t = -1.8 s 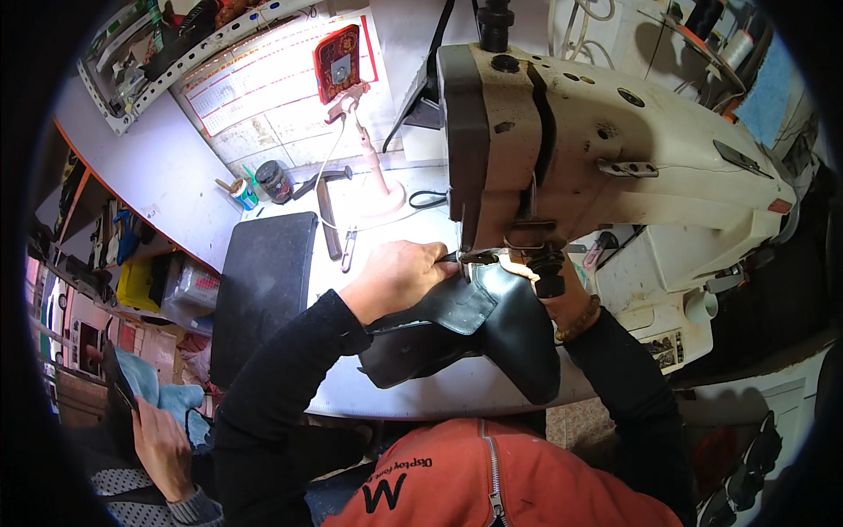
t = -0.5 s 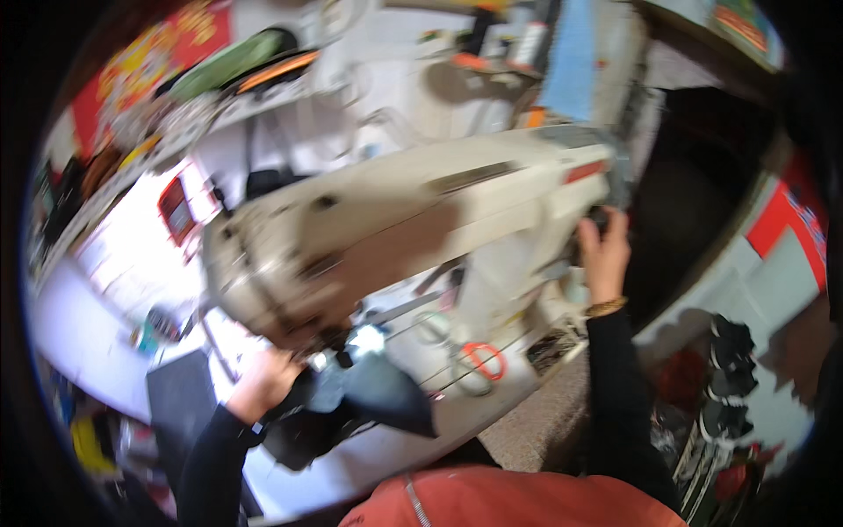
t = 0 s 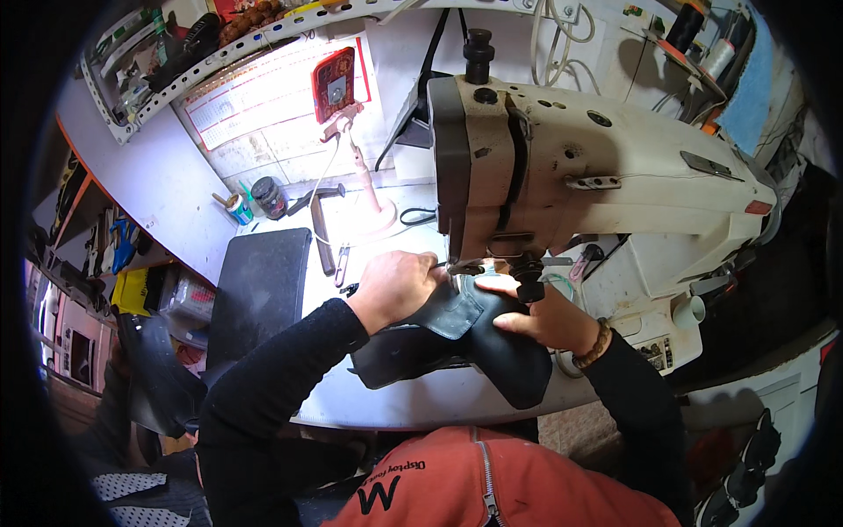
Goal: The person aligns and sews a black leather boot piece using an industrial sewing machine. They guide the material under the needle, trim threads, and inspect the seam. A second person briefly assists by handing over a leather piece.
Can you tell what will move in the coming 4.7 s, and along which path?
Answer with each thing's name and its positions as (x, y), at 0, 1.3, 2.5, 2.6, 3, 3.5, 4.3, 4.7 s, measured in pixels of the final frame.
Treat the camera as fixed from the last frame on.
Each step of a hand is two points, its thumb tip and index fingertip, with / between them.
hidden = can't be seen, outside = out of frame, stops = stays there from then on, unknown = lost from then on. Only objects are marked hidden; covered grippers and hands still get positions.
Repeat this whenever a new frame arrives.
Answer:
black leather boot piece: (458, 329) (450, 326) (443, 315) (443, 314) (443, 309) (447, 307) stops
left hand: (442, 273)/(424, 279) (445, 262)/(427, 259) (437, 243)/(431, 237) (436, 241)/(432, 230) (430, 236)/(428, 211) (435, 235)/(428, 220) (432, 234)/(424, 217) (438, 243)/(425, 230)
right hand: (500, 317)/(490, 279) (490, 332)/(482, 307) (484, 329)/(479, 299) (484, 326)/(486, 308) (483, 320)/(496, 317) (602, 323)/(609, 285) (768, 262)/(775, 242) (774, 181)/(769, 171)

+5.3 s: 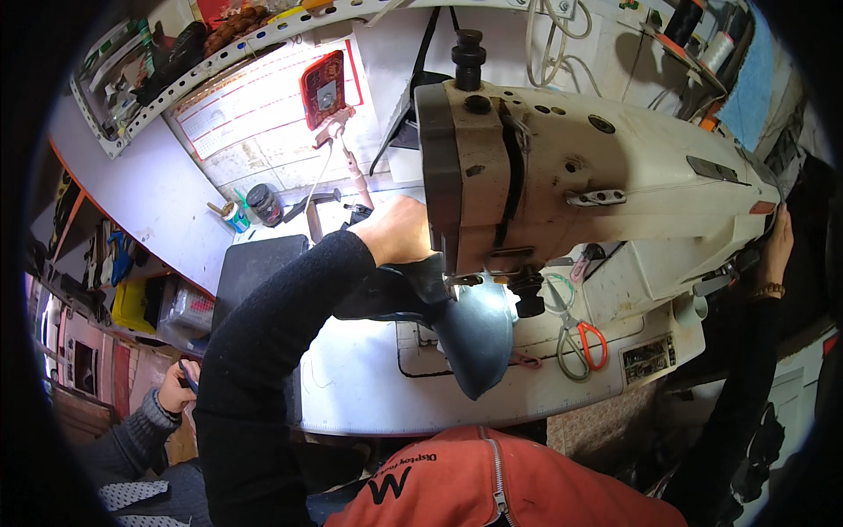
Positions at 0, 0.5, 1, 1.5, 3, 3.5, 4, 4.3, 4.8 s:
black leather boot piece: (448, 311) (450, 311) (451, 313) (454, 324) (477, 389) (472, 383) (466, 389) stops
small thread snips: (527, 360) (527, 360) (527, 360) (527, 360) (569, 298) (490, 387) (478, 381) (484, 376) (516, 344)
left hand: (436, 251)/(425, 237) (439, 247)/(423, 233) (439, 249)/(426, 243) (442, 260)/(423, 260) (481, 379)/(475, 361) (462, 365)/(466, 367) (462, 366)/(467, 369) (438, 354)/(445, 354) (418, 376)/(413, 365)
right hand: (782, 207)/(775, 198) (778, 226)/(771, 214) (768, 236)/(761, 223) (776, 225)/(771, 213) (572, 336)/(565, 311) (497, 396)/(507, 384) (489, 388)/(501, 382) (492, 382)/(505, 370) (509, 352)/(517, 330)

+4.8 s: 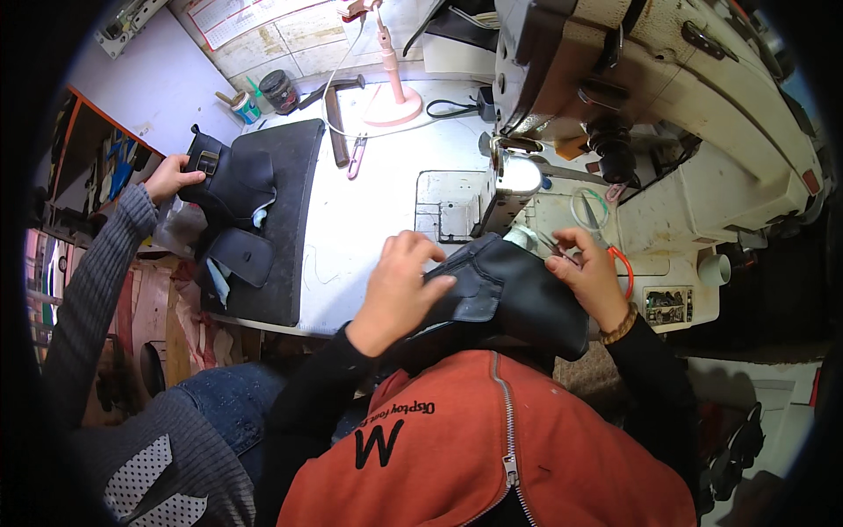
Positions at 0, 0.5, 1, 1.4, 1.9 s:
black leather boot piece: (490, 298) (477, 300) (478, 302) (492, 299) (389, 330)
small thread snips: (556, 249) (482, 271) (478, 268) (555, 259) (382, 377)
left hand: (439, 274)/(434, 259) (455, 268)/(448, 267) (458, 270)/(451, 271) (421, 295)/(425, 285) (357, 266)/(408, 256)
right hand: (545, 258)/(554, 236) (494, 278)/(501, 271) (498, 270)/(505, 266) (548, 264)/(530, 262) (399, 378)/(374, 360)

